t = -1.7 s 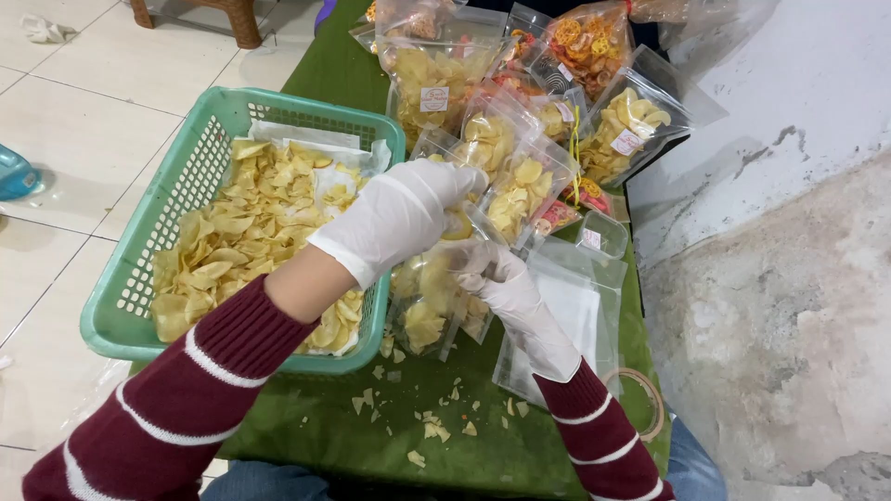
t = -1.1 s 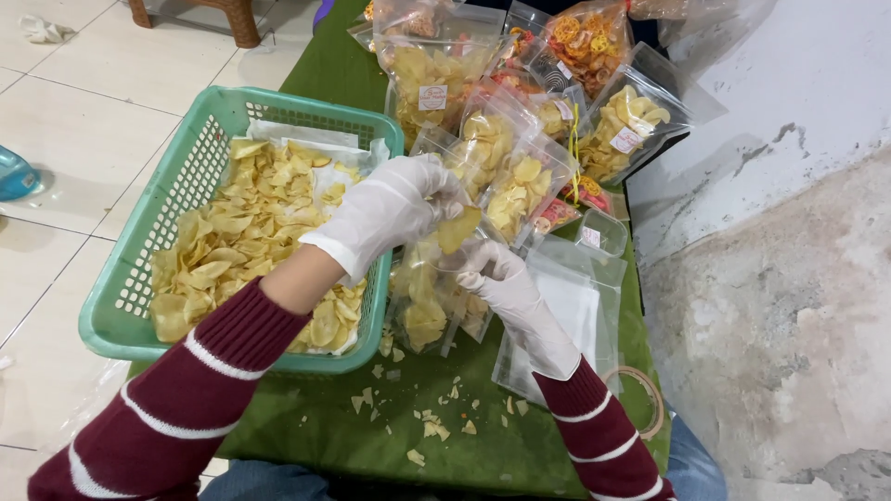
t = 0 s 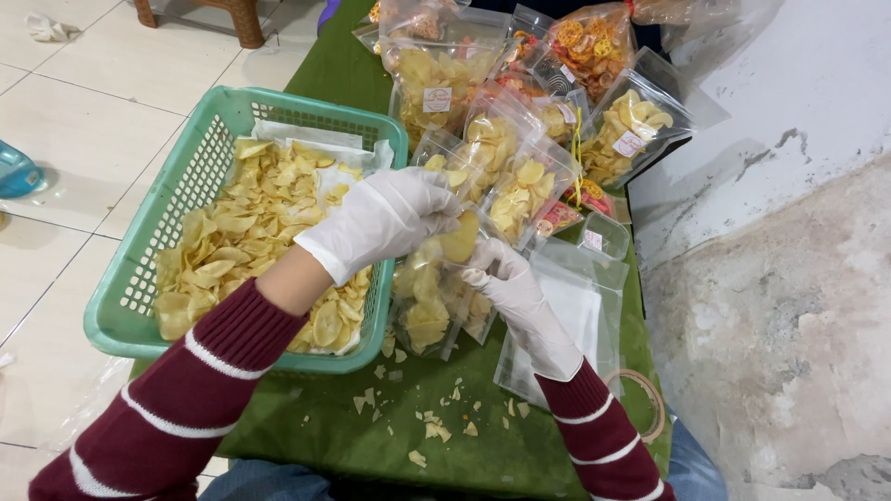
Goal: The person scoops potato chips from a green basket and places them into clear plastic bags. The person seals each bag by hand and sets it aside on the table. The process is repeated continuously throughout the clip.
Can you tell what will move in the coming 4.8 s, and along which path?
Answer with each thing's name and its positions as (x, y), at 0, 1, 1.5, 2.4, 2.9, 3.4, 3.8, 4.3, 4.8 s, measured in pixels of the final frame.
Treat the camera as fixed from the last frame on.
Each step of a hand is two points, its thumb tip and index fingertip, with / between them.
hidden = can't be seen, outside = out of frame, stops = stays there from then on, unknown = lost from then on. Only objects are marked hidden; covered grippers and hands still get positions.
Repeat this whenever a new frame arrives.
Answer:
clear zip bag partly filled with chips: (433, 296) (442, 303) (445, 302) (443, 308) stops
handful of potato chips: hidden hidden hidden hidden hidden (285, 206) (435, 243) (468, 242) (473, 245)
left hand: (445, 222)/(441, 220) (460, 260)/(481, 238) (417, 225)/(418, 183) (268, 258)/(284, 214) (279, 272)/(304, 239) (297, 212)/(316, 199) (438, 258)/(461, 250) (482, 266)/(468, 247) (494, 242)/(470, 234)
right hand: (455, 273)/(471, 272) (456, 284)/(470, 280) (491, 297)/(480, 299) (468, 283)/(470, 289) (472, 283)/(473, 288) (471, 281)/(470, 286) (470, 281)/(468, 285) (477, 281)/(474, 282) (478, 282)/(478, 277)

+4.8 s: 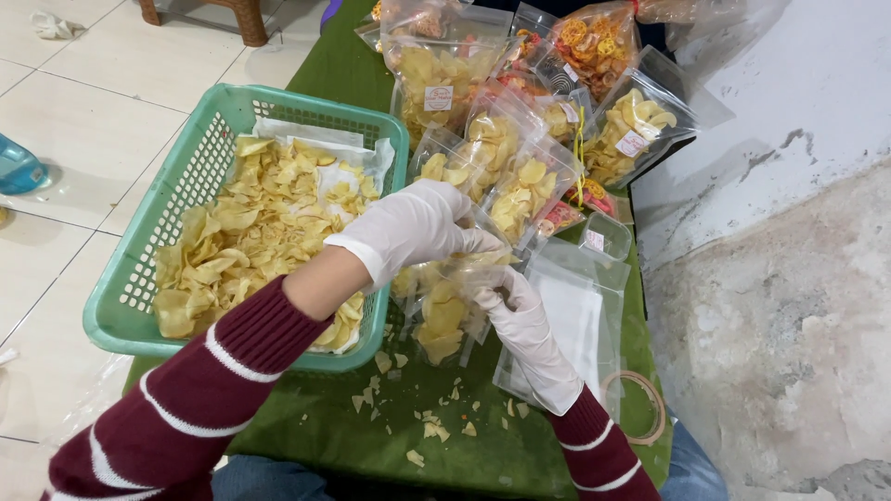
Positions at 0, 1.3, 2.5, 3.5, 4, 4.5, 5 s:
clear zip bag partly filled with chips: (445, 313) (446, 315) (463, 305) (454, 318) stops
left hand: (492, 243)/(469, 234) (468, 217)/(472, 226) (452, 267)/(460, 230) (440, 231)/(445, 224) (442, 234)/(443, 229) (383, 199)/(395, 192) (284, 169)/(283, 157)
right hand: (475, 283)/(476, 278) (470, 288)/(471, 293) (504, 281)/(499, 288) (468, 314)/(472, 318) (498, 310)/(494, 311) (499, 314)/(491, 324) (496, 316)/(486, 331)

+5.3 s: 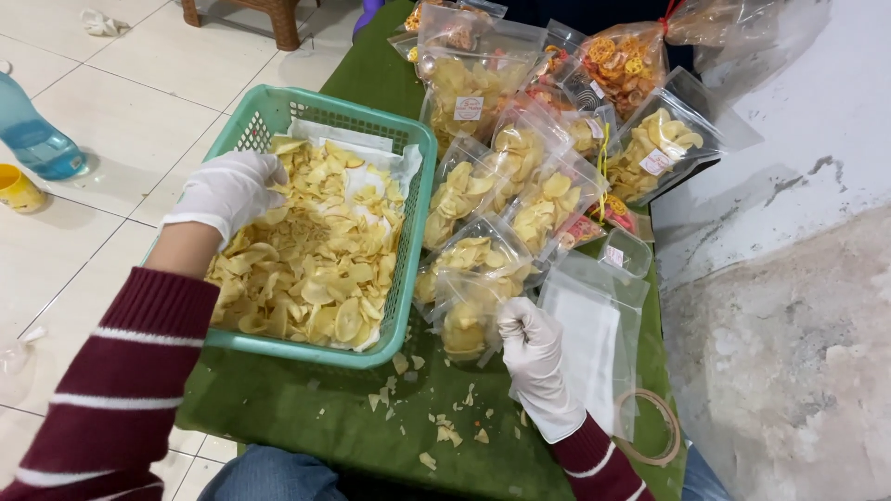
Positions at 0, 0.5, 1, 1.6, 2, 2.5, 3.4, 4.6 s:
handful of potato chips: hidden hidden hidden (284, 180) (472, 221) (490, 263) hidden hidden
left hand: (279, 204)/(279, 186) (279, 230)/(282, 187) (275, 231)/(278, 193) (297, 186)/(295, 181) (489, 226)/(475, 204) (498, 268)/(493, 242) (462, 264)/(471, 259) (482, 299)/(466, 296)
right hand: (506, 310)/(505, 333) (505, 304)/(501, 327) (504, 303)/(499, 324) (502, 301)/(496, 320) (500, 304)/(495, 322) (504, 301)/(499, 316) (492, 299)/(502, 303) (531, 305)/(531, 308)

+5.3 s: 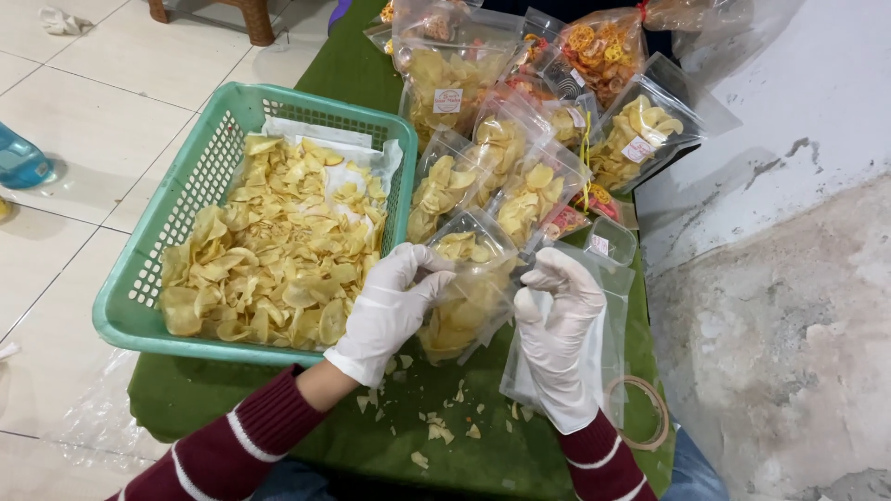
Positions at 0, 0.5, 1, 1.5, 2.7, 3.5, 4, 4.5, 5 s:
clear zip bag partly filled with chips: (464, 309) (469, 308) (458, 320) (466, 323) (461, 313) (449, 298) (448, 290) (466, 275) (475, 287)
clear bag of potato chips: (462, 246) (462, 246) (462, 246) (462, 246) (462, 246) (462, 246) (454, 220) (457, 241) (457, 241)
clear bag of potato chips: (529, 199) (529, 199) (529, 199) (529, 199) (529, 199) (529, 199) (543, 183) stops
clear bag of potato chips: (441, 186) (441, 186) (441, 186) (441, 186) (441, 186) (441, 186) (429, 170) stops
left hand: (459, 279)/(454, 274) (451, 255)/(452, 233) (419, 240)/(435, 239) (415, 242)/(433, 246) (448, 312)/(444, 306) (432, 285)/(426, 286) (427, 275)/(425, 279) (452, 260)/(446, 261) (462, 275)/(452, 274)
right hand: (514, 286)/(538, 252) (501, 311)/(526, 283) (482, 323)/(495, 306) (496, 332)/(511, 342) (475, 326)/(490, 312) (451, 303)/(447, 267) (464, 275)/(446, 248) (493, 297)/(492, 251) (506, 280)/(512, 282)

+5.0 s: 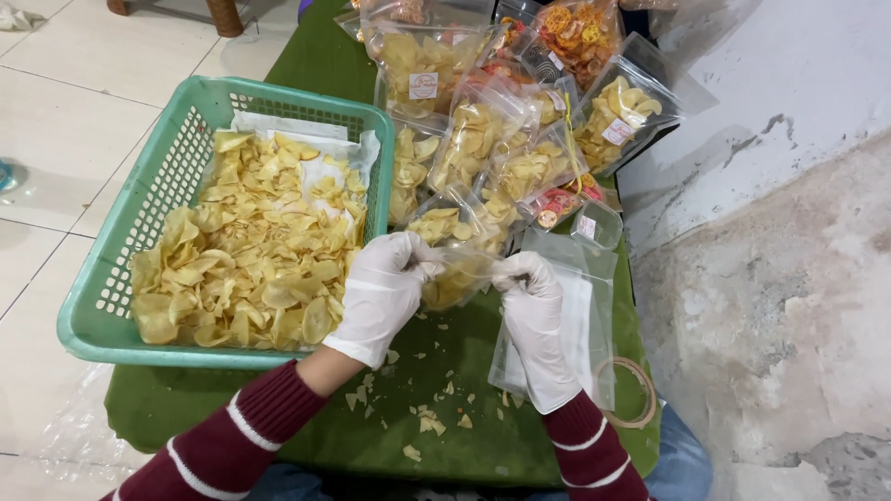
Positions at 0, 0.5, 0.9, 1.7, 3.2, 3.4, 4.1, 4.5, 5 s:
handful of potato chips: hidden hidden hidden hidden (431, 201) (481, 224) (492, 263) hidden hidden
left hand: (445, 265)/(434, 265) (456, 271)/(438, 281) (415, 271)/(403, 268) (341, 226)/(338, 213) (443, 218)/(433, 201) (489, 237)/(483, 205) (482, 261)/(483, 251) (467, 248)/(492, 244) (471, 276)/(475, 258)
right hand: (489, 269)/(495, 270) (490, 279)/(491, 287) (491, 276)/(491, 285) (488, 275)/(490, 279) (490, 273)/(491, 277) (494, 273)/(493, 275) (489, 273)/(493, 273) (487, 275)/(488, 277) (492, 277)/(493, 282)

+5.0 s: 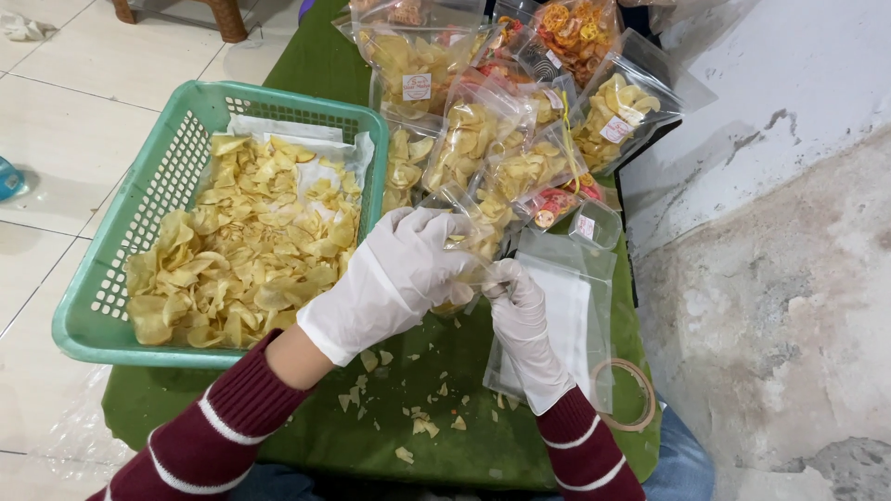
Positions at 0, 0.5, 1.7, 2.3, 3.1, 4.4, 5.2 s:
left hand: (459, 280)/(462, 261) (462, 286)/(465, 254) (472, 279)/(472, 268) (447, 263)/(459, 252) (443, 263)/(459, 249) (444, 263)/(455, 250) (451, 263)/(446, 262)
right hand: (485, 279)/(485, 285) (488, 278)/(490, 279) (492, 276)/(506, 264) (499, 302)/(486, 270) (461, 286)/(464, 285) (455, 281)/(474, 257) (485, 281)/(495, 270)

